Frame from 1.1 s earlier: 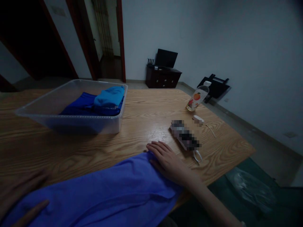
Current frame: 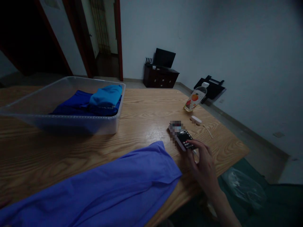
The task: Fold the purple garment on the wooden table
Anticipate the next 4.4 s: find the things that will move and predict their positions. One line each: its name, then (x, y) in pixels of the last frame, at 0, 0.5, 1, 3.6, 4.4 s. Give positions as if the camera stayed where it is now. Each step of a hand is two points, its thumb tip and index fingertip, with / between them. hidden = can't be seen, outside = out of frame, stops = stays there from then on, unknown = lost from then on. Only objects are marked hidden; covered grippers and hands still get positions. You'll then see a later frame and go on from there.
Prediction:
purple garment: (111, 189) (111, 189) (127, 188) hidden (137, 171)
right hand: (189, 150)/(188, 141) (175, 152)/(173, 141) (163, 176)/(155, 171) (187, 189)/(174, 165) (154, 186)/(147, 167)

